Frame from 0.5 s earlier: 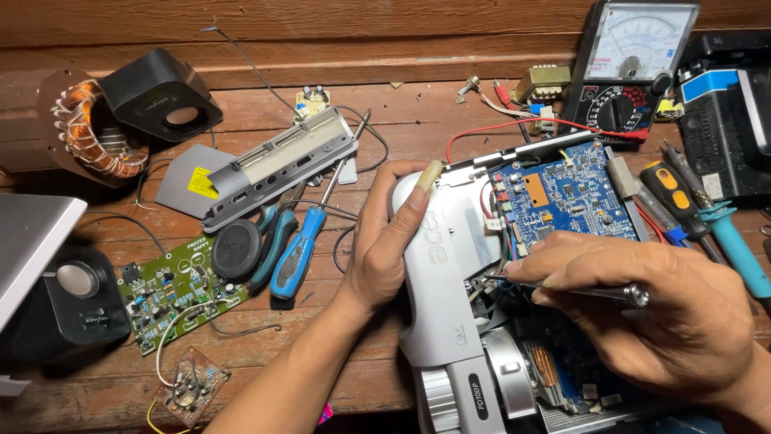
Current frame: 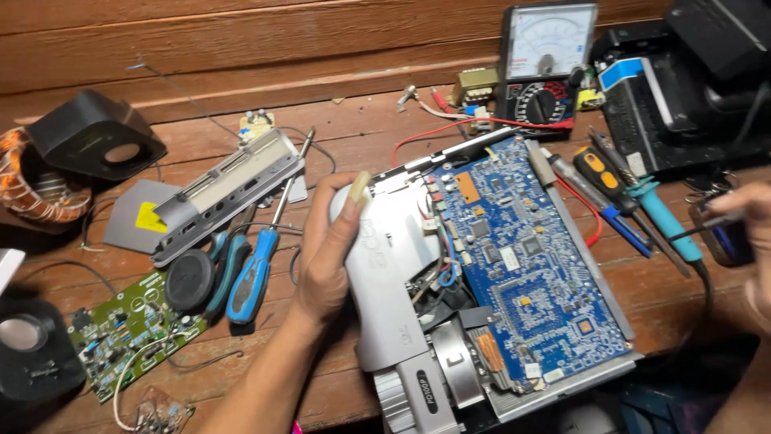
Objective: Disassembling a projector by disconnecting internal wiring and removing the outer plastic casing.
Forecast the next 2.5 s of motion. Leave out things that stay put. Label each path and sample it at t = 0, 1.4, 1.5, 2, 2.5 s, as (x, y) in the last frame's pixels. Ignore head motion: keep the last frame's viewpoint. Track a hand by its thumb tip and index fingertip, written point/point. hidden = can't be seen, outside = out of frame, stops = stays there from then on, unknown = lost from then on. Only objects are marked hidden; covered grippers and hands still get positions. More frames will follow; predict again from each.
left hand: (355, 198)/(368, 189) (326, 182)/(354, 175) (323, 184)/(352, 176) (280, 181)/(265, 164) (244, 243)/(249, 215)
right hand: (733, 196)/(714, 203) (587, 213)/(595, 203) (591, 220)/(592, 209) (612, 202)/(621, 200) (609, 204)/(616, 205)

